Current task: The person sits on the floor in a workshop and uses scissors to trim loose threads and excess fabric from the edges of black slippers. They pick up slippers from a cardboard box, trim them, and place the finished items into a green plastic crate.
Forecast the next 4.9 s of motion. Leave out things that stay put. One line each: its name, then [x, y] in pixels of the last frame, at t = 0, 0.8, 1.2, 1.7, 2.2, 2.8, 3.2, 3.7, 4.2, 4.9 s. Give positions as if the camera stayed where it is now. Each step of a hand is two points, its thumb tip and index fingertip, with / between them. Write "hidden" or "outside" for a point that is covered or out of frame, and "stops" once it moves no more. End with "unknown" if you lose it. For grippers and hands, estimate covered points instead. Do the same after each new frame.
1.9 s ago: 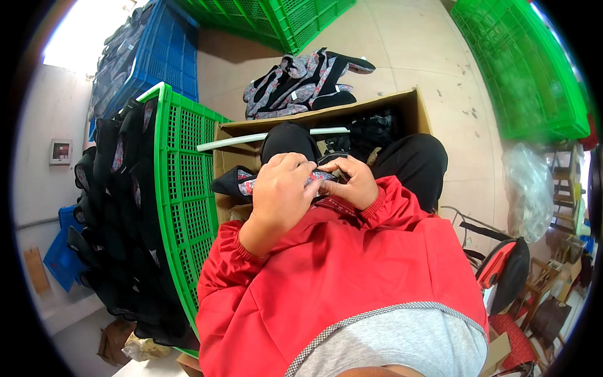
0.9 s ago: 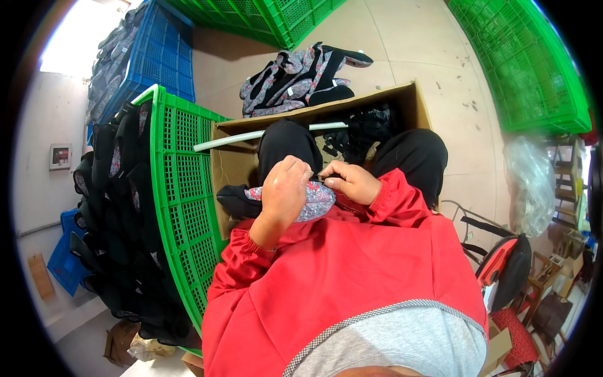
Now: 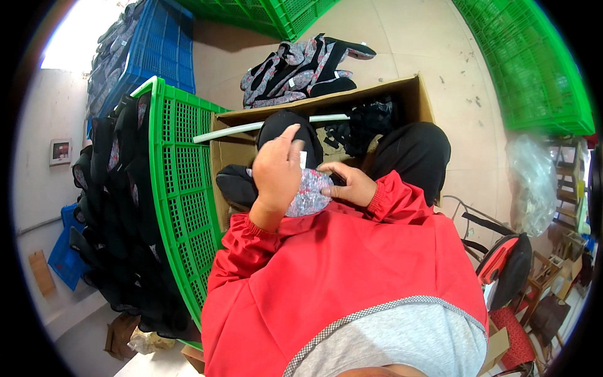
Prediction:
black slipper with floral lining: [292, 191] [296, 170] [286, 171] [278, 170] [268, 172] [270, 170] [265, 172] [263, 162] [320, 120] [320, 165]
small black scissors: [332, 176] [360, 137] [364, 139] [359, 138] [365, 146] [371, 134] [363, 135] [353, 125] [393, 120] [339, 180]
left hand: [295, 147]/[297, 132] [289, 183]/[294, 159] [277, 184]/[277, 159] [268, 187]/[263, 161] [262, 188]/[252, 162] [262, 190]/[253, 162] [260, 191]/[249, 164] [261, 182]/[259, 163] [321, 148]/[306, 128] [309, 155]/[309, 160]
right hand: [323, 192]/[319, 170] [338, 144]/[335, 126] [350, 151]/[363, 122] [352, 151]/[352, 120] [366, 151]/[360, 127] [350, 147]/[350, 123] [347, 146]/[346, 120] [344, 124]/[331, 133] [370, 121]/[369, 116] [329, 191]/[332, 177]

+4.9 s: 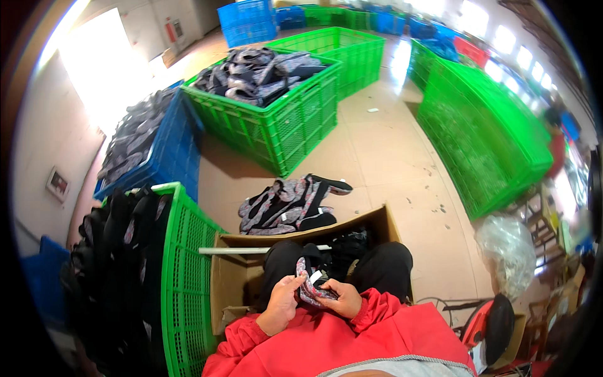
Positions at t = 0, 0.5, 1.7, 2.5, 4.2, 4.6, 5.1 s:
black slipper with floral lining: [311, 281] [304, 280] [286, 273] [283, 277] [281, 278] [275, 298] [269, 294]
small black scissors: [326, 291] [311, 277] [299, 263] [302, 264] [307, 263] [304, 279] [300, 283]
left hand: [303, 274]/[302, 278] [294, 281]/[287, 282] [288, 295]/[282, 294] [262, 280]/[263, 272] [243, 265]/[235, 250] [233, 279]/[239, 255] [220, 269]/[229, 270]
right hand: [318, 300]/[320, 290] [301, 287]/[306, 282] [283, 270]/[288, 268] [293, 274]/[299, 265] [297, 278]/[300, 271] [298, 291]/[297, 283] [301, 285]/[295, 280]

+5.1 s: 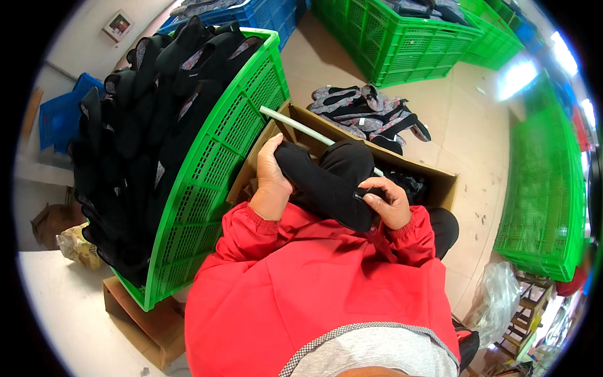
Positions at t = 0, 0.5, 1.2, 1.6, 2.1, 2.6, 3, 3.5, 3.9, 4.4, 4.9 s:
black slipper with floral lining: [325, 188] [363, 184] [45, 229] hidden hidden hidden hidden hidden hidden hidden hidden
black slipper with floral lining: [418, 128] [418, 128] [418, 128] [418, 128] [418, 128] [418, 128] [416, 121] [406, 129] [408, 136] [415, 119] [375, 103]
small black scissors: [366, 195] [436, 178] [384, 186] [373, 192] [371, 198] [383, 206] [386, 212] [387, 210] [382, 208] [376, 204] [370, 201]
left hand: [283, 135]/[294, 140] [317, 180]/[325, 162] [71, 222]/[57, 226] [112, 244]/[105, 231] [237, 89]/[243, 78] [406, 136]/[419, 126] [416, 131]/[421, 128] [410, 133]/[409, 134] [405, 140]/[412, 140] [409, 122]/[414, 116] [364, 103]/[363, 92]
right hand: [367, 198]/[362, 189] [420, 170]/[416, 169] [387, 177]/[385, 172] [374, 189]/[373, 185] [361, 199]/[360, 195] [376, 201]/[376, 197] [382, 206]/[381, 205] [383, 206]/[383, 205] [379, 203]/[377, 201] [361, 200]/[359, 197] [364, 200]/[362, 196]

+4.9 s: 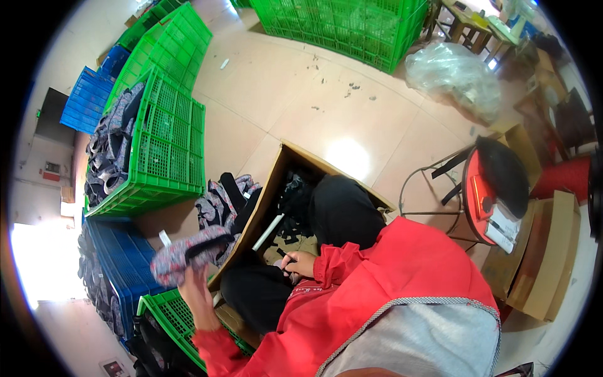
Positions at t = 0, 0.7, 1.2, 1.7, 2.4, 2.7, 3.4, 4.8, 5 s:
black slipper with floral lining: [191, 254] [246, 231] [318, 130] [273, 177] [271, 176] [272, 175] [271, 175] [312, 129] [339, 119]
small black scissors: [287, 261] [318, 212] [347, 164] [319, 181] [317, 182] [318, 181] [318, 182] [351, 159] [355, 159]
left hand: [189, 268]/[183, 260] [243, 303]/[237, 289] [246, 295]/[244, 287] stops
right hand: [285, 269]/[282, 268] [287, 233]/[287, 229] [332, 162]/[335, 159] [305, 194]/[303, 183] [304, 193]/[302, 182] [305, 192]/[303, 181] [304, 193]/[302, 181] [336, 159]/[334, 156] [341, 155]/[343, 154]

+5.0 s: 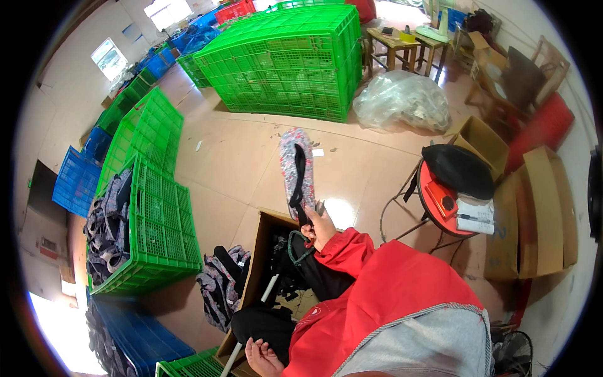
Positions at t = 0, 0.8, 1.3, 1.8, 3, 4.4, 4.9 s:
black slipper with floral lining: [298, 177] [336, 158] [261, 319] [274, 348] [273, 342] [290, 351] [289, 351]
small black scissors: [319, 207] [352, 186] [315, 254] [278, 317] [262, 314] [289, 324] [283, 325]
left hand: [254, 344]/[250, 338] [253, 343]/[250, 337] [248, 364]/[238, 360] [286, 355]/[267, 348] [280, 341]/[263, 336] [276, 328]/[281, 334] [277, 324]/[280, 328]
right hand: [307, 207]/[309, 206] [338, 182]/[340, 183] [279, 290]/[273, 292] [277, 327]/[274, 328] [260, 330]/[258, 323] [290, 323]/[293, 321] [285, 324]/[290, 322]

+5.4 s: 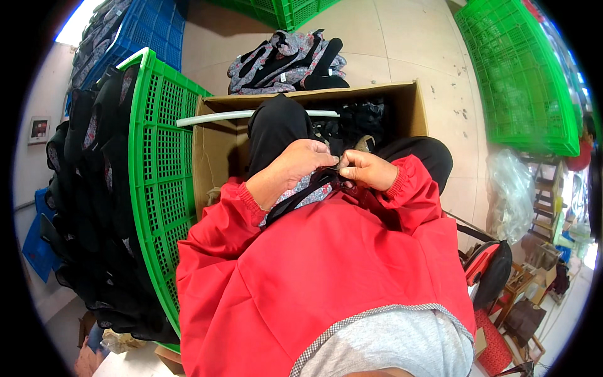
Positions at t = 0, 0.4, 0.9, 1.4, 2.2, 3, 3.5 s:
black slipper with floral lining: [303, 192] [305, 193] [304, 193] [305, 196] [317, 188] [305, 195] [310, 195]
left hand: [336, 159]/[332, 165] [335, 160]/[333, 166] [318, 160]/[322, 160] [316, 170]/[314, 172] [328, 169]/[322, 169] [318, 170]/[321, 158] [316, 175]/[333, 173]
right hand: [341, 170]/[343, 174] [341, 170]/[343, 173] [344, 166]/[343, 168] [339, 170]/[339, 174] [343, 171]/[345, 169] [355, 167]/[345, 163] [350, 162]/[340, 159]

